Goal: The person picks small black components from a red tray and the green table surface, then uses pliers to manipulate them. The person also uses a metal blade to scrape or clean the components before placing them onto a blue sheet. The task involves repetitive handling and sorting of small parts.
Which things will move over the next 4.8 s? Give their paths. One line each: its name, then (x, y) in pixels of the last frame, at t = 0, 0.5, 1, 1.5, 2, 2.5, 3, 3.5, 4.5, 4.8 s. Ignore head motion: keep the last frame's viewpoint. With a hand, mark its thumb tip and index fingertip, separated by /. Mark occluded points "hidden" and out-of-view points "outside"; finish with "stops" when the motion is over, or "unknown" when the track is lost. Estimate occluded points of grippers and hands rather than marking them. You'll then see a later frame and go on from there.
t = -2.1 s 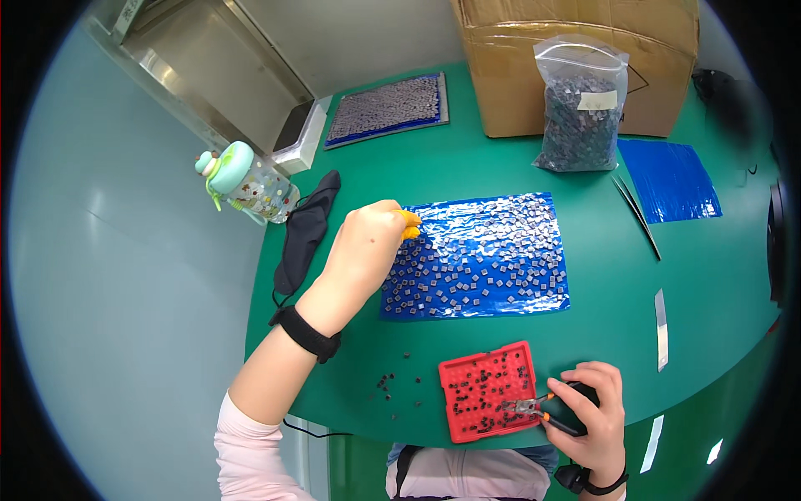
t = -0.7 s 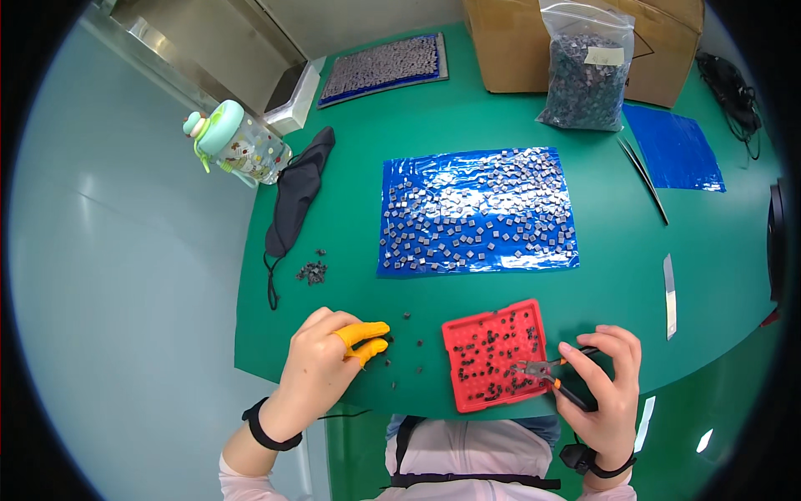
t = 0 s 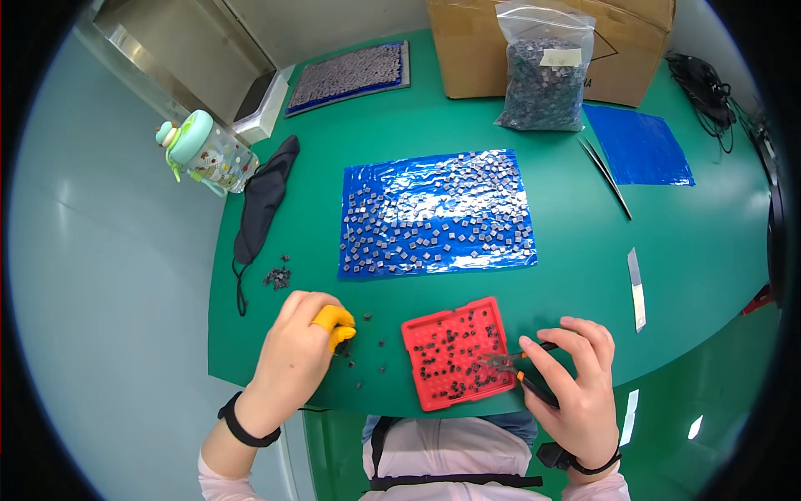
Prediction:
pliers with black and orange handles: (517, 366) (521, 366) (505, 431) (499, 439) (507, 434) (503, 430) (505, 434) (515, 429) (519, 432) (511, 437)
small black component: hidden hidden (455, 434) (449, 444) (457, 436) (450, 429) (455, 437) hidden hidden (468, 446)
left hand: (334, 332)/(343, 321) (423, 423)/(435, 397) (428, 427)/(421, 398) (422, 435)/(425, 419) (445, 436)/(443, 410) (447, 432)/(449, 411) (449, 436)/(450, 434) (448, 440)/(454, 412) (469, 443)/(464, 408) (462, 443)/(470, 422)
right hand: (533, 387)/(526, 349) (537, 391)/(533, 349) (507, 439)/(513, 405) (491, 447)/(503, 413) (496, 440)/(514, 412) (497, 436)/(505, 409) (495, 444)/(506, 415) (498, 442)/(517, 408) (503, 441)/(525, 410) (499, 446)/(516, 416)

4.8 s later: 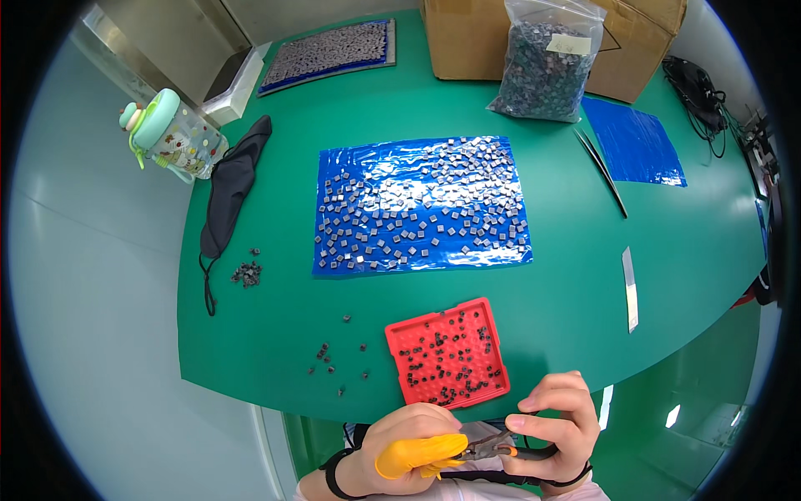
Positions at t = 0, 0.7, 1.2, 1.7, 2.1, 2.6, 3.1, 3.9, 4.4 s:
pliers with black and orange handles: (506, 445) (511, 442) (508, 440) (511, 441) (507, 439) (508, 435) (505, 440) (520, 400) (501, 390)
small black component: (461, 456) (460, 452) (460, 449) (464, 453) (457, 447) (461, 441) (457, 448) (437, 436) (435, 437)
left hand: (453, 451)/(462, 432) (461, 456)/(455, 429) (452, 449)/(450, 431) (435, 451)/(452, 432) (440, 443)/(436, 425) (452, 444)/(449, 421) (443, 445)/(441, 424) (425, 436)/(435, 417) (447, 405)/(449, 381)
right hand: (492, 452)/(511, 424) (496, 447)/(519, 418) (493, 448)/(511, 418) (498, 445)/(511, 418) (495, 446)/(513, 418) (496, 441)/(516, 412) (491, 446)/(510, 417) (519, 413)/(529, 381) (511, 405)/(512, 375)

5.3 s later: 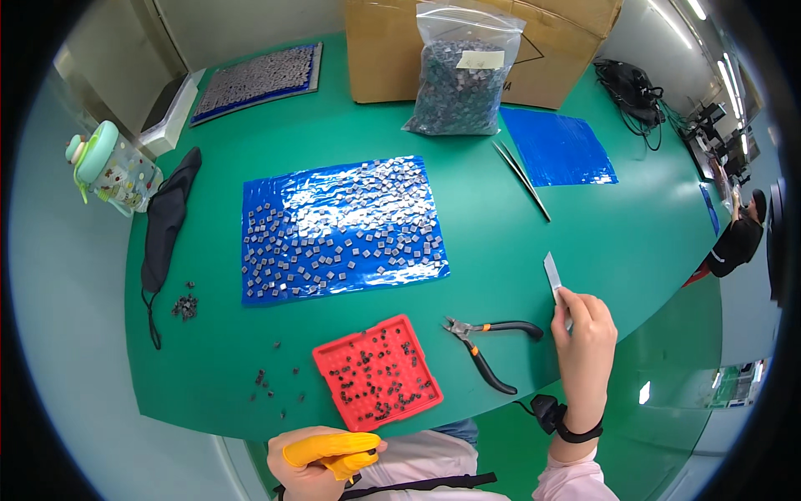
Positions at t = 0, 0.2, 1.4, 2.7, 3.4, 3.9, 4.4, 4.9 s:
flat metal blade: (557, 287) (565, 284) (446, 452) (461, 446) (465, 435) (452, 449) stops
small black component: (372, 452) (384, 460) (415, 468) (414, 471) (407, 471) (413, 474) (414, 468) (418, 470)
left hand: (376, 453)/(368, 434) (386, 459)/(383, 441) (400, 467)/(399, 452) (403, 471)/(397, 456) (395, 469)/(392, 456) (396, 469)/(392, 458) (393, 461)/(394, 451) (398, 461)/(395, 449)
right hand: (565, 310)/(569, 291) (577, 300)/(577, 284) (450, 442)/(470, 440) (465, 438)/(472, 443) (462, 433)/(475, 424) (448, 446)/(458, 440) (451, 449)/(463, 434) (449, 444)/(457, 443)

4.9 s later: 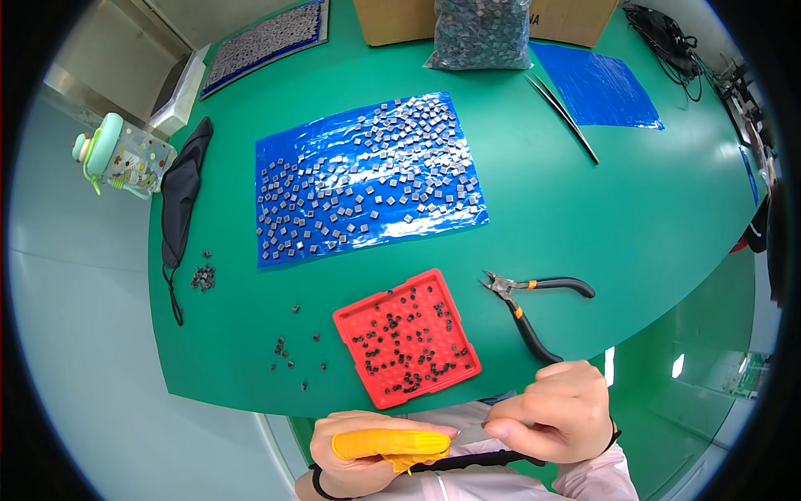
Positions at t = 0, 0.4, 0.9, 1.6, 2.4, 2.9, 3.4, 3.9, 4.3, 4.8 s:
flat metal blade: (477, 435) (486, 437) (489, 402) (492, 407) (481, 439) (481, 437) (481, 433) (481, 430) (506, 419) (499, 452)
small black component: (444, 453) (436, 448) (426, 442) (429, 447) (448, 452) hidden hidden hidden (445, 434) (456, 434)
left hand: (422, 442)/(420, 428) (431, 446)/(425, 429) (430, 449)/(427, 423) (430, 452)/(427, 428) (431, 451)/(425, 438) (427, 452)/(427, 440) (434, 448)/(430, 435) (435, 444)/(431, 431) (435, 428)/(427, 420) (439, 436)/(428, 420)
right hand: (481, 426)/(489, 424) (489, 426)/(494, 426) (489, 406)/(502, 400) (492, 411)/(505, 405) (482, 433)/(494, 421) (486, 431)/(498, 421) (487, 427)/(498, 424) (486, 422)/(488, 420) (500, 417)/(499, 407) (470, 435)/(467, 425)

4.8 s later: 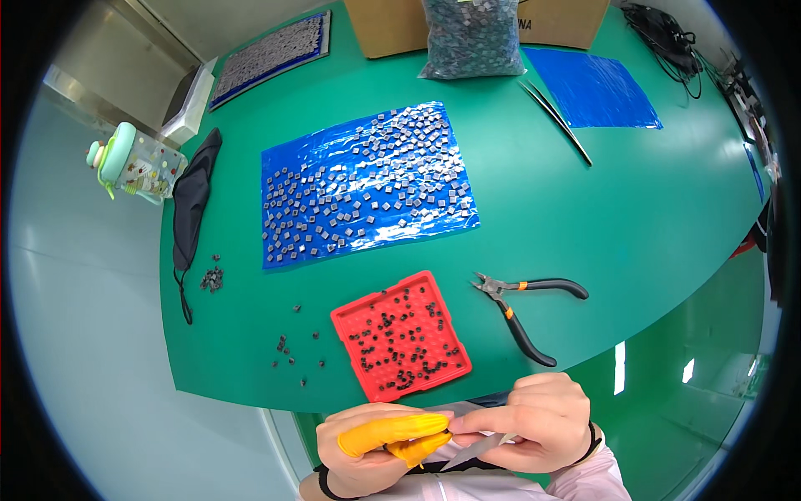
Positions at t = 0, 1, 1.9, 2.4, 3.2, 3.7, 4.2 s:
pliers with black and orange handles: (514, 296) (514, 296) (514, 296) (514, 296) (515, 296) (555, 343) (434, 438)
flat metal blade: (482, 447) (510, 439) (603, 327) (633, 257) (604, 260) stops
small black component: hidden hidden hidden hidden hidden (366, 433) (390, 440)
left hand: (432, 434)/(421, 417) (402, 409)/(389, 394) (357, 247)/(369, 231) (249, 322)/(253, 297) (262, 369)/(255, 352) (368, 438)/(356, 417) (360, 435)/(346, 411)
right hand: (460, 433)/(455, 421) (477, 423)/(498, 415) (583, 330)/(587, 325) (627, 272)/(631, 249) (538, 347)/(551, 284) (547, 368)/(563, 313) (444, 447)/(446, 411)

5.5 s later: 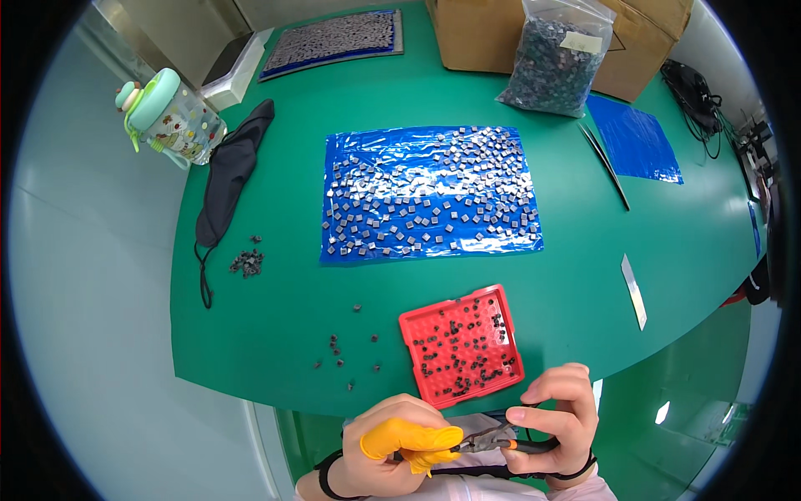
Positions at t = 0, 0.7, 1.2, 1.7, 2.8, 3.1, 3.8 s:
pliers with black and orange handles: (504, 438) (510, 431) (505, 435) (504, 438) (506, 381) (560, 321) (560, 313)
small black component: (456, 448) (463, 440) (456, 443) (457, 447) (442, 416) (446, 421) (438, 442)
left hand: (448, 444)/(443, 428) (458, 448)/(445, 424) (454, 442)/(442, 422) (449, 447)/(440, 424) (438, 412)/(440, 392) (443, 413)/(440, 397) (433, 432)/(437, 423)
right hand: (492, 451)/(513, 418) (498, 444)/(516, 408) (492, 446)/(512, 413) (491, 449)/(509, 413) (520, 400)/(527, 362) (559, 348)/(579, 311) (641, 302)/(644, 280)

